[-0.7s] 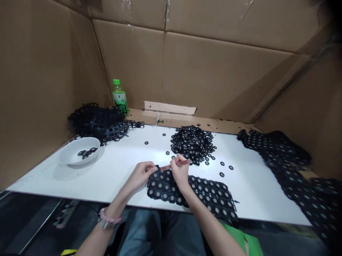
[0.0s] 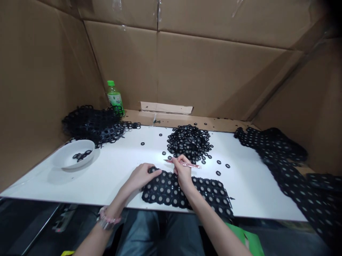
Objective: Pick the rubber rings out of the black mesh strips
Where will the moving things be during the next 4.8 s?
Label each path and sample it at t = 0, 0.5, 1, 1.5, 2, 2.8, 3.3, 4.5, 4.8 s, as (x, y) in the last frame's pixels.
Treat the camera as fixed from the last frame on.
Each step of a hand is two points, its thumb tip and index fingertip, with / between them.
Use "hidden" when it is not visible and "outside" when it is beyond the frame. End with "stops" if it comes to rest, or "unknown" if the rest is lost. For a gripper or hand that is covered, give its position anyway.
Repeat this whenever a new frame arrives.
pink pen-shaped craft knife: (183, 164) (183, 168) (178, 173) (192, 173) (190, 176) (199, 176) (194, 180) (198, 180) (214, 177)
left hand: (159, 171)/(155, 176) (159, 170)/(152, 176) (160, 170)/(157, 175) (167, 171)/(163, 175) (166, 171)/(162, 175) (171, 173)/(170, 175) (172, 173)/(172, 175) (180, 174)/(178, 178) (177, 175)/(179, 174)
right hand: (173, 157)/(177, 162) (169, 166)/(175, 170) (167, 168)/(173, 174) (174, 166)/(178, 167) (173, 173)/(178, 174) (181, 172)/(185, 172) (177, 176)/(181, 178) (184, 176)/(187, 178) (195, 173)/(200, 174)

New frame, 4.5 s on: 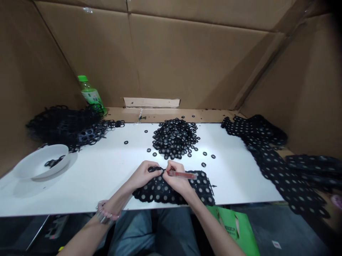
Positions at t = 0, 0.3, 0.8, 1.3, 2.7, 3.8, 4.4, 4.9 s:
pink pen-shaped craft knife: (181, 175) (196, 170) (190, 172) (190, 173) (204, 170) (212, 172) (207, 174) (203, 177)
left hand: (162, 171)/(161, 175) (159, 171)/(162, 170) (165, 169)/(165, 173) (166, 168)/(166, 171) (174, 169)/(172, 174) (176, 171)/(174, 172) (185, 170)/(178, 174) (185, 170)/(178, 174)
right hand: (167, 172)/(170, 174) (177, 168)/(182, 169) (174, 171)/(178, 173) (173, 172)/(176, 173) (184, 169)/(188, 171) (191, 169)/(196, 171) (190, 172)/(194, 173) (188, 172)/(192, 175)

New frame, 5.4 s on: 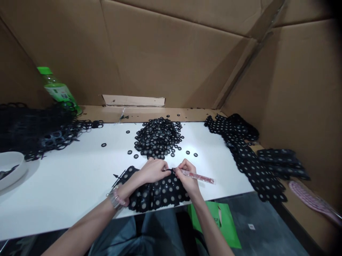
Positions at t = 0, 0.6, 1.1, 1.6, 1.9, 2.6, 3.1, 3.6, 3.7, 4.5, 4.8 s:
black rubber mesh strip with rings: (154, 191) (154, 192) (153, 192) (153, 191) (150, 192) (150, 193) (150, 194) (152, 192) (152, 191) (238, 218) (186, 201)
pink pen-shaped craft knife: (194, 176) (193, 176) (190, 179) (207, 180) (197, 172) (196, 173) (193, 176) (219, 192) (237, 208) outside (197, 207)
left hand: (169, 170)/(166, 174) (171, 171)/(165, 176) (171, 171)/(165, 177) (171, 166)/(165, 170) (173, 176)/(169, 173) (173, 171)/(169, 174) (174, 171)/(171, 174) (177, 172)/(183, 173) (175, 172)/(179, 174) (187, 169)/(180, 168) (148, 186)/(141, 187)
right hand: (176, 169)/(181, 171) (175, 173)/(180, 175) (173, 174)/(177, 177) (187, 169)/(193, 174) (182, 171)/(187, 174) (182, 172)/(185, 175) (180, 173)/(183, 176) (198, 173)/(205, 182) (211, 181)/(218, 192) outside (166, 190)/(172, 195)

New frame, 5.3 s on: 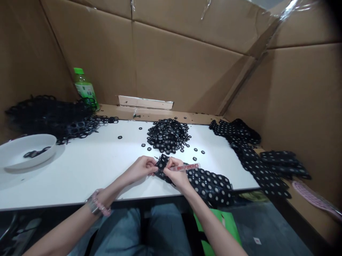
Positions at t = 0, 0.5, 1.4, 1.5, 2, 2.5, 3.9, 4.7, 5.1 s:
pink pen-shaped craft knife: (184, 168) (179, 170) (187, 163) (186, 163) (182, 166) (198, 164) (197, 163) (199, 168) (198, 168)
left hand: (160, 170)/(158, 170) (161, 170)/(160, 169) (162, 163)/(157, 168) (163, 163)/(158, 168) (163, 162)/(160, 167) (170, 157)/(164, 166) (168, 165)/(166, 157) (171, 172)/(166, 170) (173, 170)/(168, 170)
right hand: (165, 170)/(170, 171) (162, 171)/(167, 173) (170, 165)/(174, 166) (169, 165)/(173, 166) (168, 165)/(171, 167) (177, 163)/(183, 165) (179, 164)/(185, 165) (181, 169)/(186, 171) (180, 170)/(185, 171)

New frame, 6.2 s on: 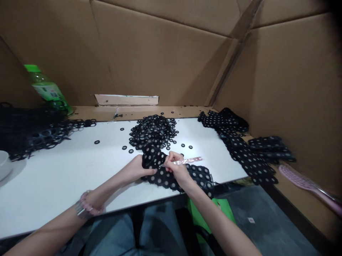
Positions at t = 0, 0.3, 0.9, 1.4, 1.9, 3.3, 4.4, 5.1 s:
black rubber mesh strip with rings: (175, 176) (164, 174) (163, 173) (163, 173) (163, 172) (164, 175) (161, 176) (158, 178)
pink pen-shaped craft knife: (184, 161) (171, 159) (169, 159) (169, 160) (176, 158) (174, 162) (180, 162) (174, 163)
left hand: (156, 171)/(156, 165) (145, 167)/(143, 162) (144, 164)/(141, 162) (144, 164)/(143, 158) (145, 163)/(144, 150) (148, 171)/(148, 167) (149, 167)/(144, 168) (149, 173)/(150, 164)
right hand: (165, 163)/(171, 164) (152, 163)/(158, 163) (152, 164)/(156, 165) (151, 165)/(155, 166) (157, 161)/(162, 162) (157, 168)/(161, 169) (161, 166)/(166, 167) (157, 170)/(162, 171)

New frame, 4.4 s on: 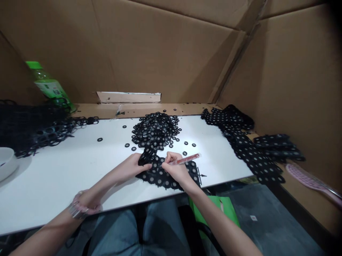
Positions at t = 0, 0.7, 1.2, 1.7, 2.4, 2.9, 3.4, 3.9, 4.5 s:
pink pen-shaped craft knife: (183, 160) (178, 161) (173, 164) (190, 165) (186, 168) (182, 170) (199, 168) (196, 171) (193, 171)
left hand: (152, 165)/(147, 166) (152, 171)/(153, 162) (153, 170)/(153, 162) (156, 170)/(154, 151) (158, 172)/(157, 159) (159, 170)/(158, 158) (165, 172)/(161, 151) (166, 172)/(165, 159) (166, 172)/(165, 162)
right hand: (165, 164)/(169, 165) (160, 168)/(165, 169) (158, 169)/(162, 171) (170, 168)/(175, 168) (167, 172)/(171, 172) (165, 172)/(169, 174) (177, 170)/(183, 171) (175, 172)/(179, 173) (173, 173)/(179, 174)

